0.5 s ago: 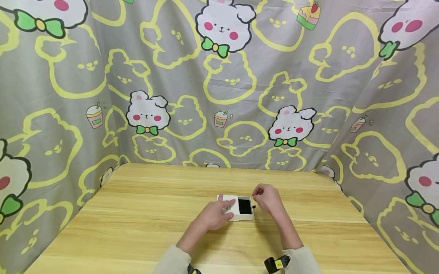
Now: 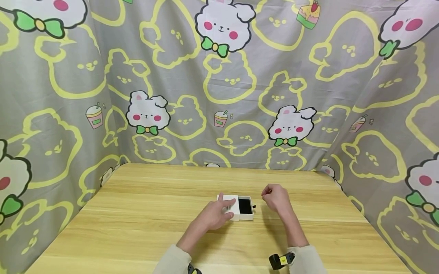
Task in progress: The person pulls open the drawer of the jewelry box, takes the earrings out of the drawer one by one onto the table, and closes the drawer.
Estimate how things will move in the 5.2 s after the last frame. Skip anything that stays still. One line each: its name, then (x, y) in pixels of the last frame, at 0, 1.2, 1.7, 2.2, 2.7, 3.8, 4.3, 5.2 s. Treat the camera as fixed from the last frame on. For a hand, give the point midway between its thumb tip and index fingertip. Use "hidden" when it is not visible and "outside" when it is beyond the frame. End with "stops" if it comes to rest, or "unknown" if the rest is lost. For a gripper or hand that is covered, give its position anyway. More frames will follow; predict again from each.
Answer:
small earring: (263, 198) (269, 205) (269, 205) (269, 205) (268, 207) hidden hidden hidden
right hand: (266, 199) (272, 206) (273, 206) (272, 205) (269, 198) (251, 201) (249, 201) (244, 203)

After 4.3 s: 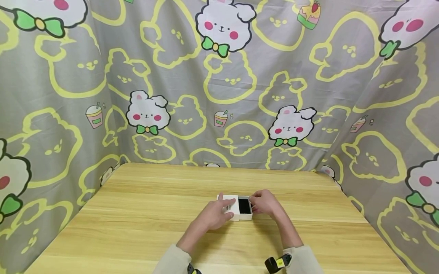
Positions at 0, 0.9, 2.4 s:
right hand: (249, 201) (244, 203) (239, 205)

